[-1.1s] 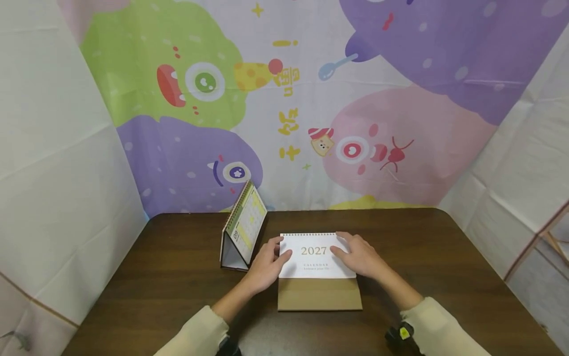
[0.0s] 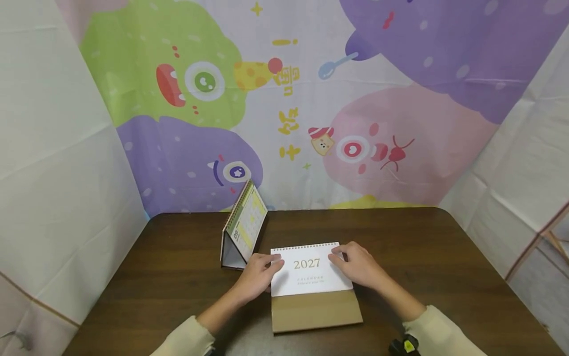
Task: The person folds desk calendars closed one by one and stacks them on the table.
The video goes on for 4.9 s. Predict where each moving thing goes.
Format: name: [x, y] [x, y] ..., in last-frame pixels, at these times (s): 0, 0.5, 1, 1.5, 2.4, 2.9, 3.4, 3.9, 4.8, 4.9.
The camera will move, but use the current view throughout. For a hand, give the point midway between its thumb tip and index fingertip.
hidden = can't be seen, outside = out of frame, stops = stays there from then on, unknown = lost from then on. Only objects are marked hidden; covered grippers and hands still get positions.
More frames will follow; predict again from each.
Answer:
white and gold 2027 desk calendar: [313, 286] [310, 295] [305, 305] [293, 311] [267, 313] [252, 314] [234, 315] [216, 314] [188, 313] [184, 313]
left hand: [281, 255] [276, 262] [269, 270] [260, 273] [241, 273] [228, 271] [212, 271] [196, 269] [167, 270] [164, 270]
right hand: [325, 250] [322, 255] [317, 262] [307, 269] [288, 276] [275, 279] [262, 284] [245, 287] [216, 286] [212, 287]

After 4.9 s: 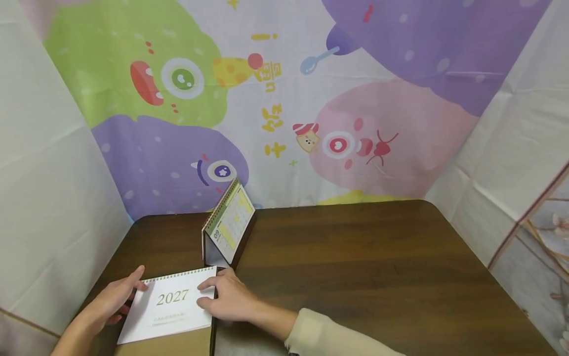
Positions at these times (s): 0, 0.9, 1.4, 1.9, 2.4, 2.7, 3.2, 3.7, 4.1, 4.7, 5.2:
white and gold 2027 desk calendar: [170, 317] [148, 314] stops
left hand: [149, 275] [130, 270] [132, 267] [132, 266] unknown
right hand: [199, 289] [177, 290] [172, 286] [174, 288] [175, 282] [173, 277] [175, 279] [184, 279] [199, 271] [220, 244] [222, 225]

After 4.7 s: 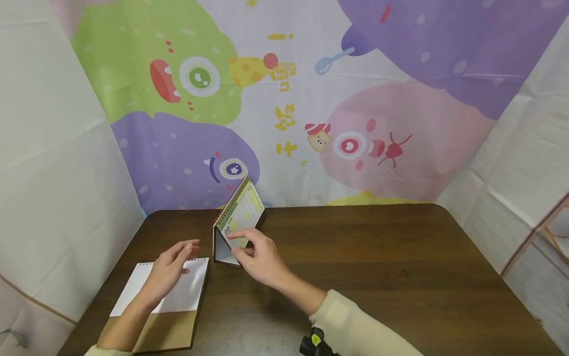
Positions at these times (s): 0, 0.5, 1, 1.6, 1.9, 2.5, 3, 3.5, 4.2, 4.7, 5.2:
right hand: [231, 241] [233, 221] [239, 196] [249, 183] stops

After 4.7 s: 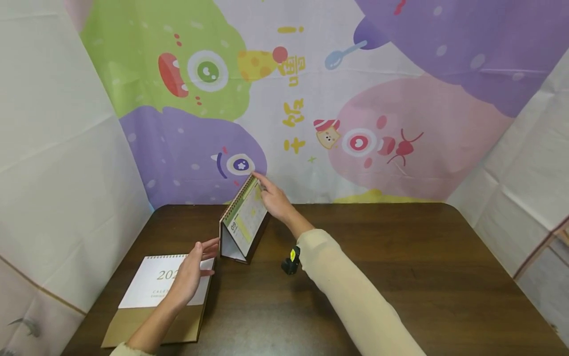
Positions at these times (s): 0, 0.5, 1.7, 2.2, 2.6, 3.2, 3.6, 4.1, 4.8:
left hand: [212, 237] [210, 237] [211, 237] [211, 236] [210, 235] [202, 232] [200, 227] [201, 217] [213, 217]

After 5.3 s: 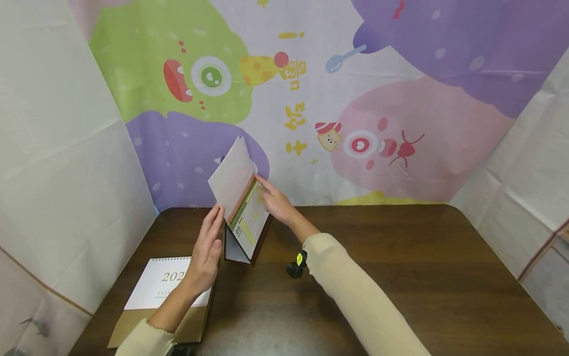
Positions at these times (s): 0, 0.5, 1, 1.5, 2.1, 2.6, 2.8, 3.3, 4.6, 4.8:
left hand: [222, 218] [235, 227] [240, 234] [240, 235] [238, 238] [233, 235] [222, 230] [211, 237] [217, 239] [216, 239]
right hand: [258, 181] [273, 173] [283, 171] [281, 188] [271, 199] [269, 195] [267, 188] [258, 180] [250, 180] [249, 181]

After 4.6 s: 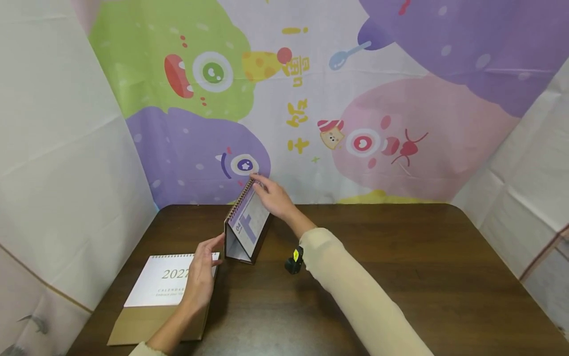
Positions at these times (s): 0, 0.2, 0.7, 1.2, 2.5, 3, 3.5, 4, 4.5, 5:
left hand: [218, 237] [217, 237] [214, 235] [209, 232] [197, 216] [204, 213] [214, 215] [230, 223] [240, 231] [245, 236]
right hand: [251, 178] [250, 178] [249, 178] [251, 178] [251, 178] [255, 175] [267, 170] [282, 164] [291, 167] [285, 184]

